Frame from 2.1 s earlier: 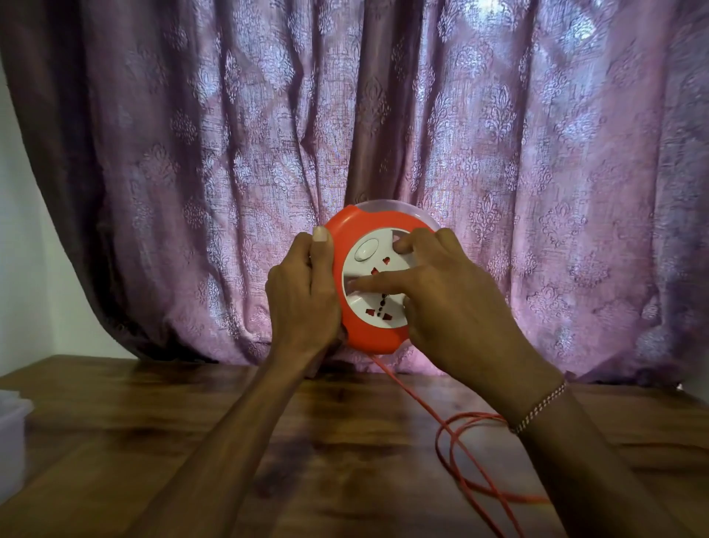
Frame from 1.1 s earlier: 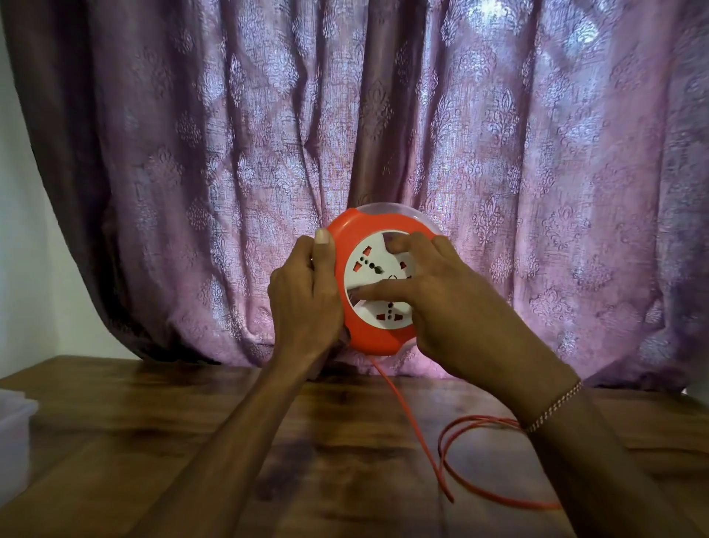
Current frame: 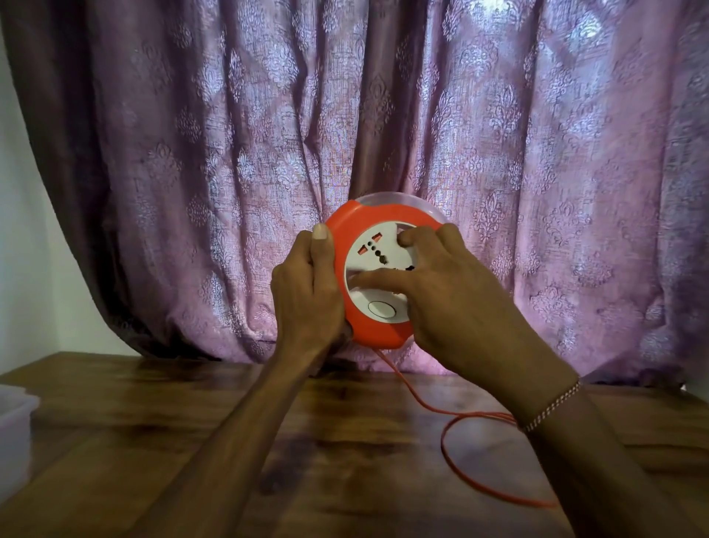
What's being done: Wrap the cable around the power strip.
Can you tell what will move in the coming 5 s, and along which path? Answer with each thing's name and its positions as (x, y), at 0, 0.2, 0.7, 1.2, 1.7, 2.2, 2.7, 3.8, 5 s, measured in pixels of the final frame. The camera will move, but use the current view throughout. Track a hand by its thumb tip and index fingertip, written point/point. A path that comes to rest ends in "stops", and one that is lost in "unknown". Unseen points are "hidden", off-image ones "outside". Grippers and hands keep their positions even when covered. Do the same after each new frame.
right hand: (396, 300)/(358, 274) (393, 297)/(360, 257) (372, 270)/(403, 243) (399, 294)/(355, 270) (367, 263)/(405, 235) (398, 296)/(351, 262) (377, 256)/(400, 235) (361, 270)/(397, 230) (361, 272)/(399, 227)

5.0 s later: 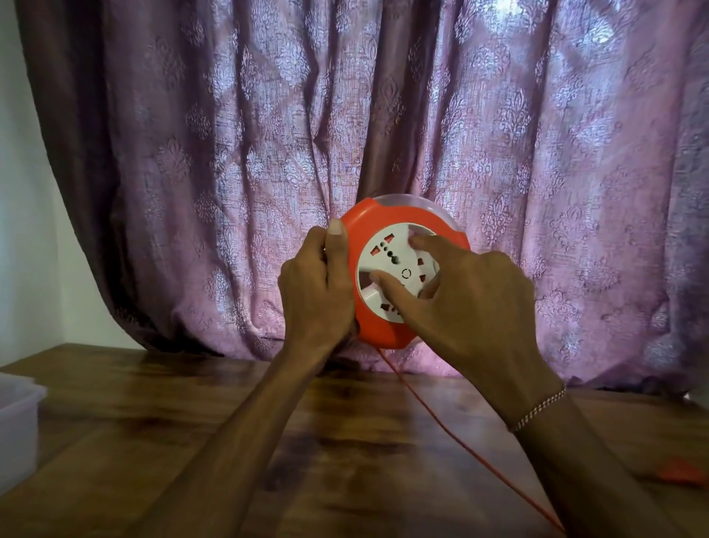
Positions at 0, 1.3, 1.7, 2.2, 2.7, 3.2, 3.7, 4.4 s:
right hand: (371, 271)/(410, 227) (403, 269)/(410, 250) (414, 294)/(367, 265) (375, 268)/(403, 233) (417, 293)/(363, 268) (366, 273)/(401, 222) (412, 279)/(377, 271) (371, 274)/(408, 227)

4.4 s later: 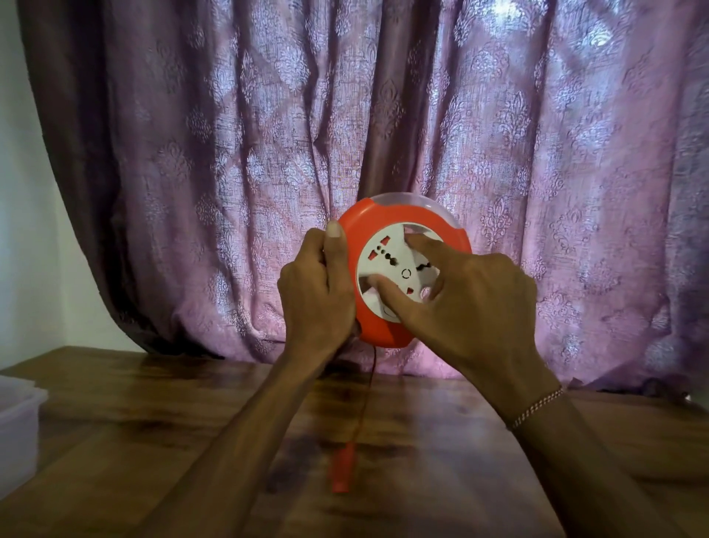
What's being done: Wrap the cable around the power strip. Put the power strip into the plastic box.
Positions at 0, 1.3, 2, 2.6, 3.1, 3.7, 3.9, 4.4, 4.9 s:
orange and white round power strip reel: (402, 271) (399, 272) (397, 271) (399, 276) (396, 259) (248, 282) (171, 297) (27, 345) (186, 327)
clear plastic box with red latches: (19, 433) (19, 433) (19, 433) (19, 433) (19, 433) (19, 433) (19, 433) outside (101, 469)
left hand: (330, 223)/(337, 262) (330, 222)/(337, 263) (330, 222)/(338, 262) (334, 222)/(338, 267) (307, 208)/(330, 256) (75, 240)/(146, 281) outside outside (118, 465)/(97, 460)
right hand: (372, 277)/(409, 230) (369, 281)/(400, 231) (416, 292)/(371, 271) (389, 303)/(377, 240) (417, 237)/(404, 245) (255, 259)/(274, 258) (175, 270)/(202, 269) (23, 311)/(70, 313) (191, 300)/(205, 301)

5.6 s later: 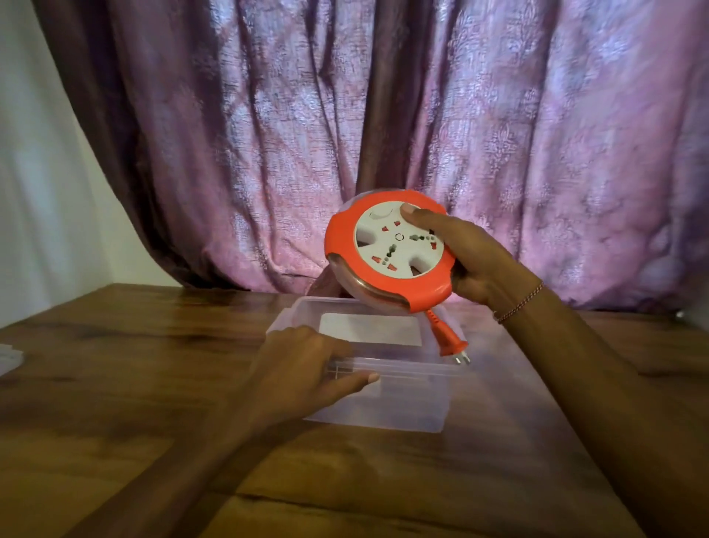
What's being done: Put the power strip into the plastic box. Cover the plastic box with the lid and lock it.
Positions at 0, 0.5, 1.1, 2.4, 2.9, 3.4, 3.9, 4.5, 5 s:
orange and white round power strip reel: (392, 245) (374, 327) (367, 354) hidden hidden (364, 357) stops
clear plastic box with red latches: (371, 364) (380, 371) (378, 372) hidden hidden (380, 380) stops
clear plastic lid: (8, 358) (8, 358) (8, 358) outside outside outside (197, 236) (370, 297) (379, 323)
left hand: (380, 373)/(351, 365) (388, 381)/(345, 375) (383, 380)/(352, 366) outside outside outside (106, 208)/(137, 209) (293, 288)/(309, 282) (307, 306)/(318, 301)
right hand: (403, 215)/(393, 223) (374, 309)/(372, 311) (364, 348)/(378, 345) outside outside/(1, 316) (143, 230)/(148, 263) (343, 186)/(300, 219) (436, 274)/(428, 272) (451, 293)/(449, 300)

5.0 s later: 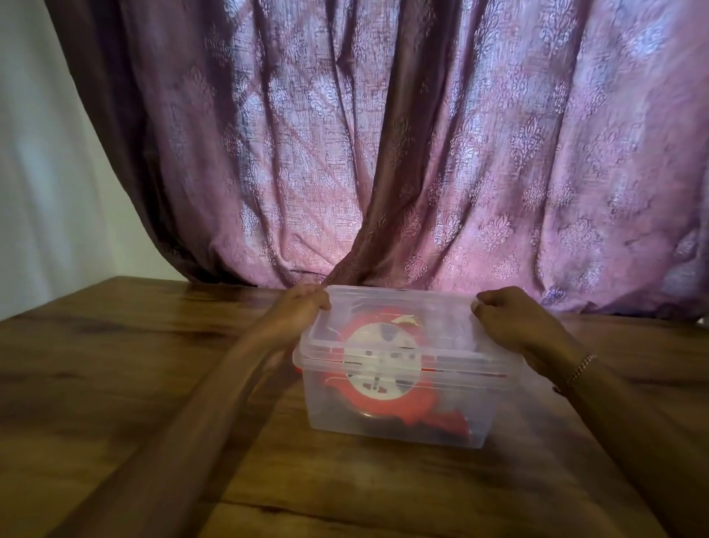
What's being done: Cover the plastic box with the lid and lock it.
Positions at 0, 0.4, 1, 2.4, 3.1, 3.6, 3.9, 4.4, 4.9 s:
clear plastic box with red latches: (401, 386) (401, 386) (401, 388) (397, 383) (398, 383) (263, 374) (119, 375) outside outside
clear plastic lid: (404, 326) (407, 331) (403, 336) (403, 335) (401, 336) (244, 327) (64, 329) outside outside
left hand: (323, 306)/(334, 301) (323, 313)/(338, 306) (322, 320)/(331, 315) (325, 327)/(332, 320) (323, 330)/(333, 313) (181, 340)/(178, 337) outside/(17, 352) outside outside
right hand: (476, 296)/(471, 303) (482, 309)/(478, 328) (484, 315)/(485, 336) (475, 326)/(464, 335) (473, 333)/(457, 318) (335, 310)/(324, 298) (197, 296)/(181, 290) outside outside

